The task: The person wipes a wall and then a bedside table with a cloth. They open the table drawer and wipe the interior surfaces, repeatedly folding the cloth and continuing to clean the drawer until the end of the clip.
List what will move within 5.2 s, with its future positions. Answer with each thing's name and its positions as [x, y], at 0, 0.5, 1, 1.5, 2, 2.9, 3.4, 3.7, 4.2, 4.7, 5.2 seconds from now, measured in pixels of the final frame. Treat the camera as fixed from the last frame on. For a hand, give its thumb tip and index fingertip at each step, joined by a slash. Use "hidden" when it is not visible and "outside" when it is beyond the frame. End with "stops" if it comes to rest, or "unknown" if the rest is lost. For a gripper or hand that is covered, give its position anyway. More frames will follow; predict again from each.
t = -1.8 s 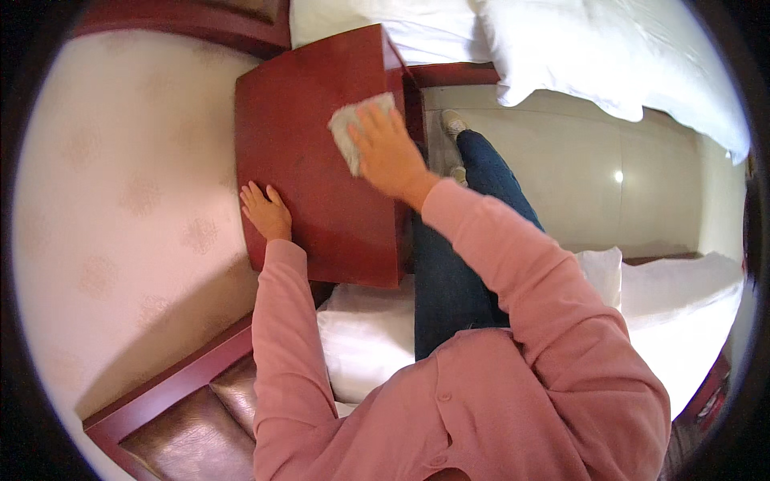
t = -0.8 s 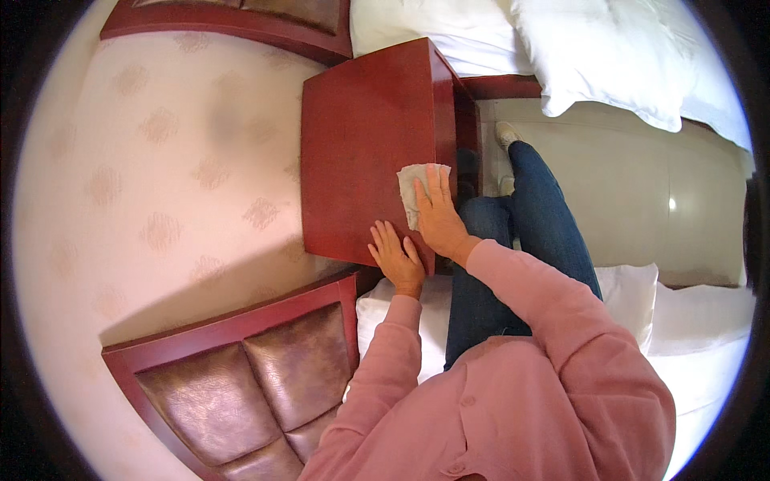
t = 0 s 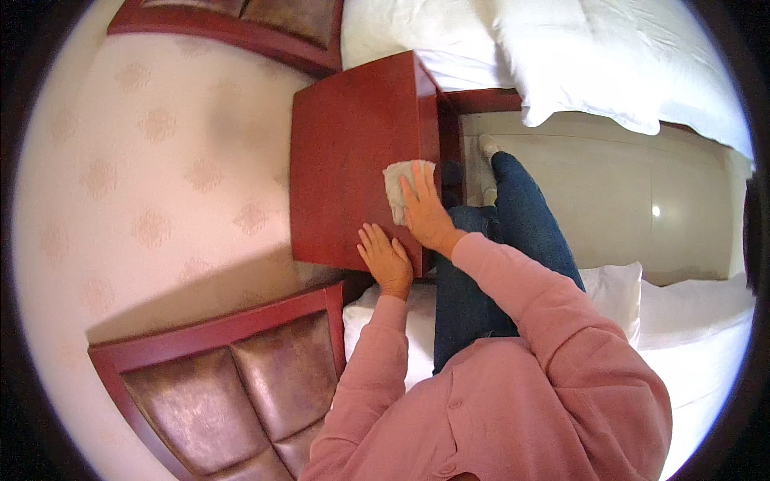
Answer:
grey-beige cleaning cloth: [407, 188] [407, 176] [402, 98] [424, 78] [442, 138] [436, 245] [424, 207] [412, 221] [425, 222] [424, 217] [416, 217]
left hand: [394, 240]/[374, 224] [384, 176]/[366, 157] [400, 152]/[382, 131] unknown
right hand: [408, 207]/[405, 175] [407, 200]/[407, 168] [401, 117]/[404, 94] [427, 73]/[430, 67] [443, 145]/[441, 147] [423, 246]/[416, 247] [441, 227]/[426, 197] [424, 237]/[405, 218] [441, 236]/[423, 223] [435, 231]/[414, 217] [426, 233]/[405, 214]

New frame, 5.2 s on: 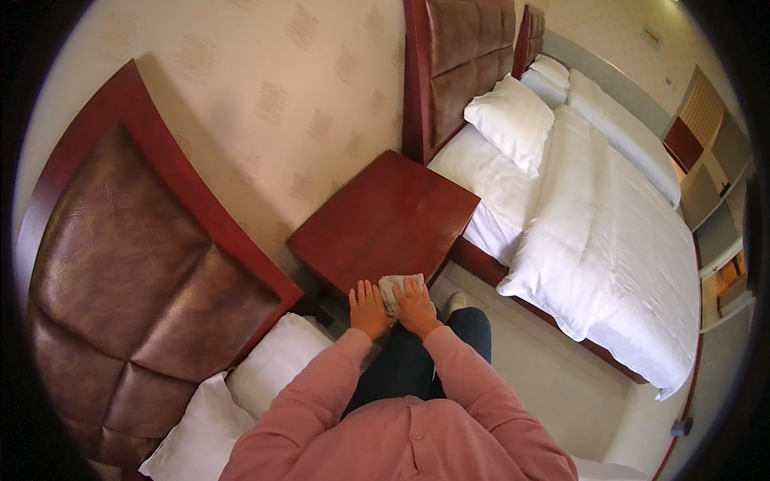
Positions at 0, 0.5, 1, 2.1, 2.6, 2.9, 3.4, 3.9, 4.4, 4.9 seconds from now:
grey-beige cleaning cloth: [401, 292] [401, 285] [404, 269] [423, 293] [412, 311] [437, 319] [461, 323] [472, 326] [471, 252] [456, 273]
red wooden drawer: [446, 259] [446, 259] [446, 259] [431, 267] [428, 279] [443, 275] [455, 285] [456, 277] stops
left hand: [395, 319]/[373, 284] [384, 329]/[379, 271] [375, 327]/[376, 265] [398, 297]/[389, 263] [408, 302]/[388, 269] [405, 300]/[391, 266] unknown
right hand: [398, 308]/[395, 285] [390, 303]/[395, 278] [396, 288]/[401, 268] [429, 288]/[430, 282] [408, 309]/[407, 297] [436, 315]/[435, 308] [458, 317]/[456, 310] [475, 319]/[480, 310] [470, 260]/[479, 239] [406, 326]/[407, 308]

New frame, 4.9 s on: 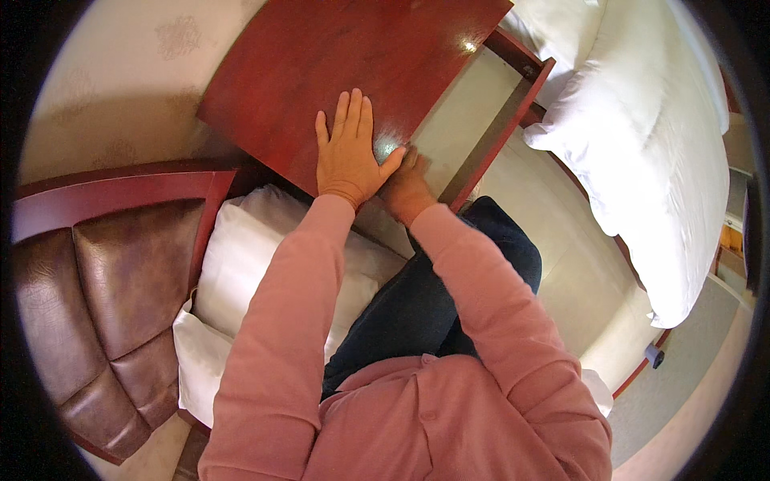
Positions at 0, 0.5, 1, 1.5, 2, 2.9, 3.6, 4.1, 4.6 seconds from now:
grey-beige cleaning cloth: [467, 109] [447, 129] [443, 139] [443, 139] [443, 139] [446, 143] [462, 143] [454, 139] [456, 139]
red wooden drawer: [470, 127] [470, 127] [467, 138] [460, 130] [460, 133] [465, 145] stops
right hand: [392, 180]/[393, 152] [437, 148]/[442, 139] [452, 166]/[503, 132] [443, 169]/[465, 146] [451, 173]/[469, 146] [457, 160]/[453, 134] [465, 140]/[464, 128] [459, 151]/[453, 127] [461, 148]/[454, 134]

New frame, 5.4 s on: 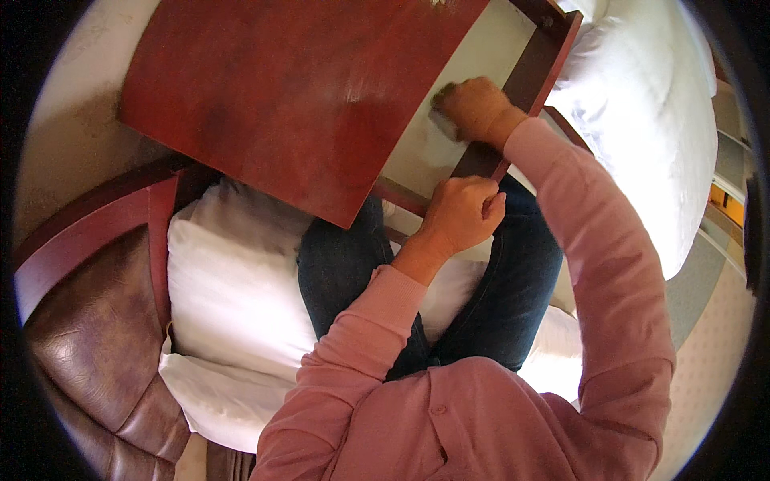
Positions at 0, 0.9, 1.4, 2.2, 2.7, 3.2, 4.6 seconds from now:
grey-beige cleaning cloth: [446, 111] [403, 167] [439, 113] [494, 47] [482, 29] [506, 20] [484, 8]
left hand: [499, 197]/[482, 202] [507, 221]/[499, 219] [500, 206]/[484, 212] [489, 194]/[476, 162] stops
right hand: [461, 123]/[446, 105] [397, 163]/[378, 153] [448, 123]/[436, 115] [480, 55]/[485, 50] [483, 26]/[483, 13] [494, 26]/[504, 25] [479, 21]/[476, 17]

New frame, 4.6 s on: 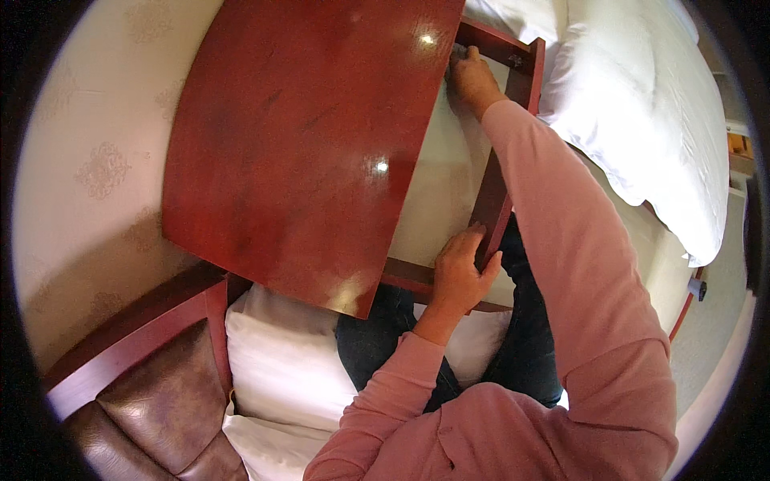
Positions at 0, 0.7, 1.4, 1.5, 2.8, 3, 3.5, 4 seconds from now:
grey-beige cleaning cloth: [458, 63] [425, 196] [514, 355] [515, 356] [503, 354] [534, 350] [542, 355] [526, 374]
left hand: [495, 254]/[482, 230] [473, 242]/[464, 228] [500, 383]/[501, 347] [500, 381]/[498, 348] [499, 375]/[490, 350] [485, 369]/[477, 348] [485, 383]/[470, 338] [485, 405]/[494, 382]
right hand: [457, 79]/[454, 74] [429, 197]/[409, 181] [553, 331]/[526, 320] [557, 334]/[528, 321] [520, 348]/[518, 323] [583, 336]/[576, 312] [587, 356]/[575, 339] [571, 340]/[557, 327]

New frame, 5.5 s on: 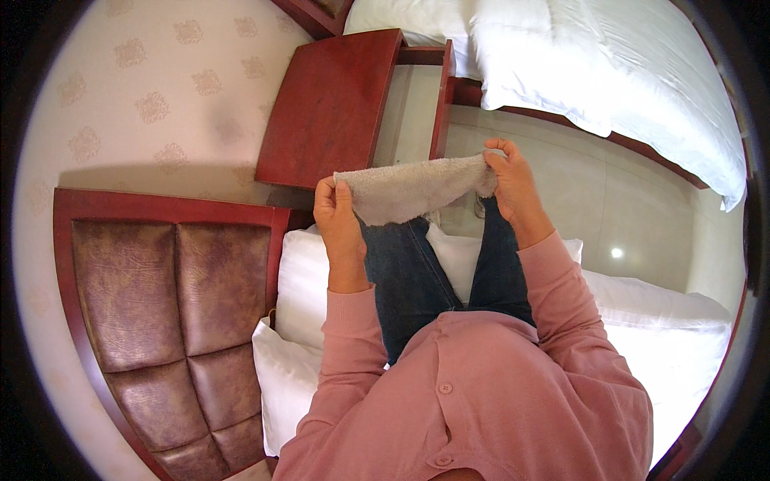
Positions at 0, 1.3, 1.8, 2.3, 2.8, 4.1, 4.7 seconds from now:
grey-beige cleaning cloth: [415, 189] [417, 185] [428, 195] [433, 197] [445, 193] [409, 109] [441, 106]
left hand: [341, 181]/[349, 180] [365, 196]/[358, 187] [367, 188]/[367, 193] [413, 186]/[412, 179] [410, 192]/[407, 169] [429, 158]/[415, 145] [454, 157]/[451, 156]
right hand: [485, 153]/[483, 142] [473, 166]/[477, 153] [478, 152]/[479, 153] [445, 174]/[444, 167] [467, 168]/[448, 155] [424, 113]/[409, 93] [420, 126]/[421, 107]

